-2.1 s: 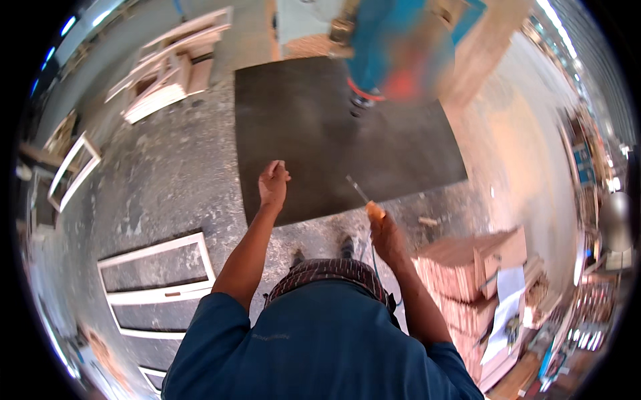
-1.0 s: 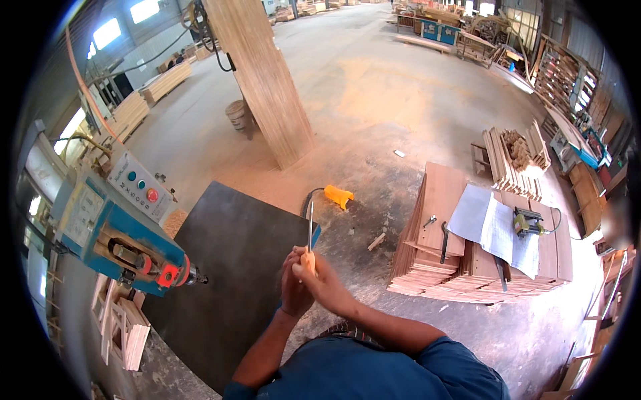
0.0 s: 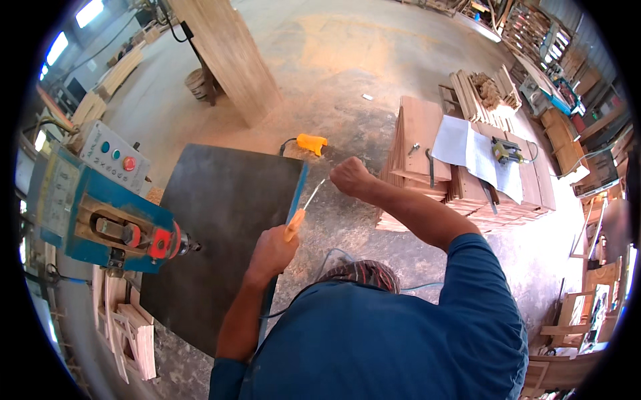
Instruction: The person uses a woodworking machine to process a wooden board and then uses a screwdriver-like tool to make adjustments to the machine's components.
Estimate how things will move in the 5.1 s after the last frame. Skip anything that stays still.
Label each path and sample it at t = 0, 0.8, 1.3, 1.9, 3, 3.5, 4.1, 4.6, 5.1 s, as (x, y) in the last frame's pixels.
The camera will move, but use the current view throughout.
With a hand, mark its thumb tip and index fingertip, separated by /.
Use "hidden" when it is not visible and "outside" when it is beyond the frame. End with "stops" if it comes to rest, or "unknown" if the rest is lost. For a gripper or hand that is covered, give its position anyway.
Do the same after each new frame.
orange air blow gun with blue hose: (293, 225) (270, 247) (263, 284) (220, 249) (322, 245) (455, 239) (561, 235) (484, 163) (490, 158)
left hand: (300, 237)/(292, 243) (275, 253)/(276, 259) (269, 284)/(273, 282) (237, 246)/(239, 237) (242, 249)/(250, 261) (270, 252)/(263, 244) (260, 251)/(254, 245) (265, 253)/(258, 246) (268, 259)/(260, 251)
right hand: (342, 180)/(345, 180) (289, 140)/(297, 149) (257, 171)/(265, 182) (246, 263)/(227, 239) (323, 255)/(323, 243) (450, 240)/(454, 237) (562, 230)/(568, 224) (479, 160)/(482, 156) (470, 168)/(474, 160)

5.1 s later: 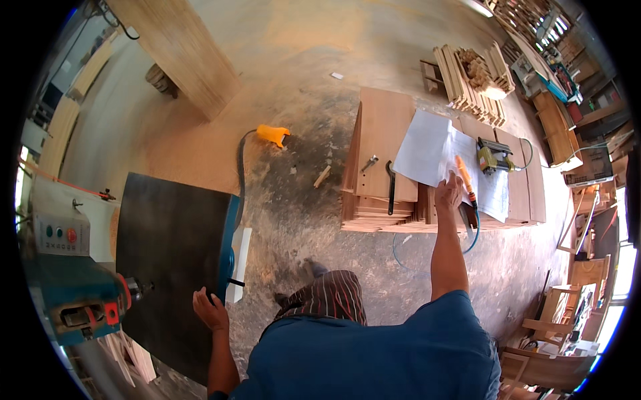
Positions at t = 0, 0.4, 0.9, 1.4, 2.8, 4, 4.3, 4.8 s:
small metal router bit: (370, 163) (370, 163) (350, 188) (327, 219) (188, 242) stops
left hand: (211, 296)/(203, 289) (212, 296)/(204, 289) (219, 294)/(210, 287) (218, 299)/(210, 292) (198, 304)/(188, 303) (180, 177)/(177, 174) (172, 185)/(170, 184) (165, 188)/(163, 193)
right hand: (444, 181)/(451, 172) (411, 168)/(411, 164) (375, 159)/(379, 158) (333, 209)/(325, 204) (204, 217)/(203, 209) (319, 185)/(319, 189) (299, 178)/(301, 181) (285, 142)/(289, 144)

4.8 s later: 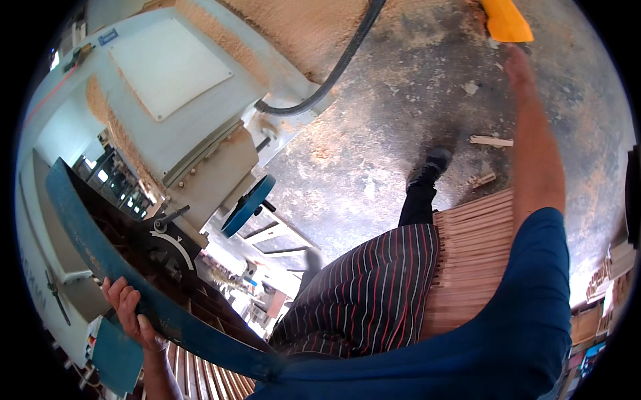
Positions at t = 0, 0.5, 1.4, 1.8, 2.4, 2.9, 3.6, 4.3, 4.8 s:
yellow foot pedal with black cable: (506, 19) (470, 40) (439, 186) stops
left hand: (140, 319)/(134, 293) (141, 322)/(134, 297) (145, 296)/(139, 279) (152, 308)/(146, 276) (151, 312)/(145, 274) (149, 302)/(145, 275) (155, 299)/(151, 273) (157, 304)/(150, 278) (186, 388)/(176, 377)
right hand: (509, 43)/(508, 44) (461, 64)/(470, 59) (316, 331)/(310, 306) (260, 365)/(275, 352) (266, 363)/(277, 352) (261, 359)/(271, 350) (264, 358)/(277, 348) (271, 343)/(285, 328) (280, 358)/(301, 337)

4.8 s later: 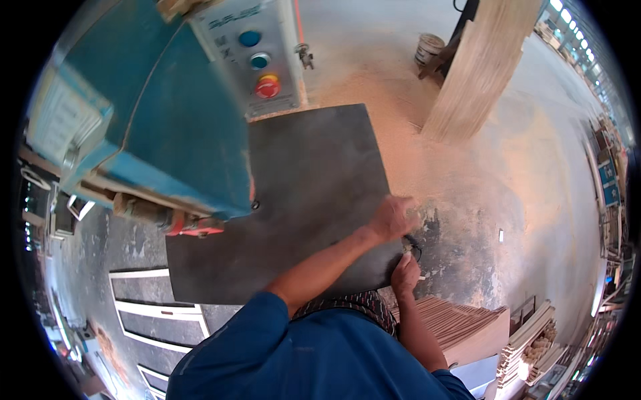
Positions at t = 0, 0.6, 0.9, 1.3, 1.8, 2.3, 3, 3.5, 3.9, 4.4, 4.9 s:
small metal router bit: (341, 252) (341, 252) (341, 252) (341, 252) (320, 228) (319, 235) (317, 245) stops
black hook spanner: (441, 372) (441, 372) (441, 372) (441, 372) (450, 367) (447, 348) (337, 231) (345, 241) stops
flat black open-ended wrench: hidden hidden hidden hidden hidden hidden hidden hidden hidden (349, 121) (270, 248)
left hand: (415, 216)/(412, 209) (285, 278)/(278, 269) (285, 279)/(275, 268) (341, 264)/(347, 245) (320, 231)/(321, 222) (323, 239)/(321, 236) (309, 253)/(303, 237) (269, 252)/(264, 245) (270, 256)/(265, 248) (265, 257)/(259, 247) (257, 248)/(251, 240)
right hand: (408, 253)/(403, 259) (406, 249)/(402, 253) (404, 249)/(399, 255) (396, 250)/(393, 254) (443, 362)/(445, 364) (440, 351)/(442, 349) (352, 226)/(357, 222) (312, 64)/(311, 60) (312, 73)/(309, 66) (366, 139)/(365, 112) (281, 266)/(273, 243)

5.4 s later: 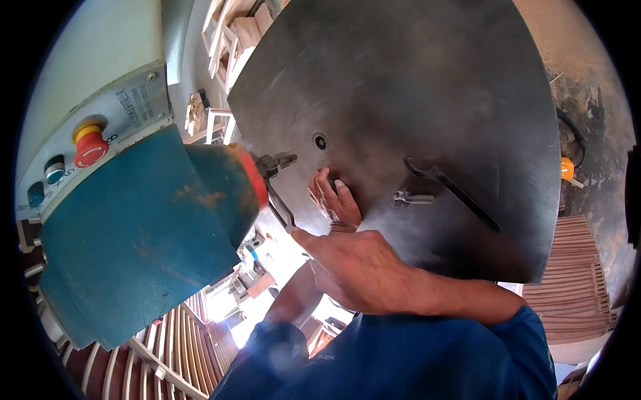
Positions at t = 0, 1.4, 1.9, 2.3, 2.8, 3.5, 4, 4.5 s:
flat black open-ended wrench: (293, 231) (303, 157) (297, 174) (299, 170) (301, 169) (316, 170) (315, 175) (309, 171)
left hand: (339, 182)/(328, 169) (312, 169)/(339, 169) (293, 171)/(318, 175) (296, 171)/(327, 178) (298, 163)/(327, 175) (313, 167)/(334, 168) (309, 167)/(328, 175) (308, 162)/(329, 174)
right hand: (324, 267)/(302, 231) (307, 113)/(308, 115) (284, 109)/(284, 108) (340, 100)/(335, 121) (307, 112)/(301, 109) (302, 104)/(295, 111) (283, 127)/(282, 130) (301, 133)/(300, 128)

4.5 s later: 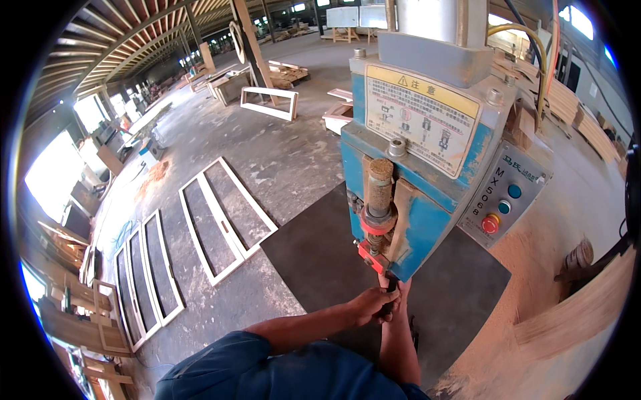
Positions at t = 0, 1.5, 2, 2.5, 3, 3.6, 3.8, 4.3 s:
black hook spanner: (415, 336) (415, 336) (414, 340) (419, 339) (413, 278) (411, 269) (412, 265) (398, 282)
flat black open-ended wrench: (391, 291) (385, 298) (371, 288) (367, 284) (377, 286) stops
left hand: (398, 290)/(396, 303) (391, 284)/(391, 297) (355, 266)/(362, 273) (387, 244)/(390, 243) (394, 250)/(398, 250) (384, 245)/(387, 251) (384, 246)/(386, 251) (377, 241)/(379, 247)
right hand: (391, 268)/(392, 266) (399, 256)/(389, 253) (407, 343)/(418, 344) (411, 351)/(417, 351) (406, 280)/(404, 266) (411, 274)/(405, 263) (413, 268)/(407, 261) (393, 285)/(397, 271)

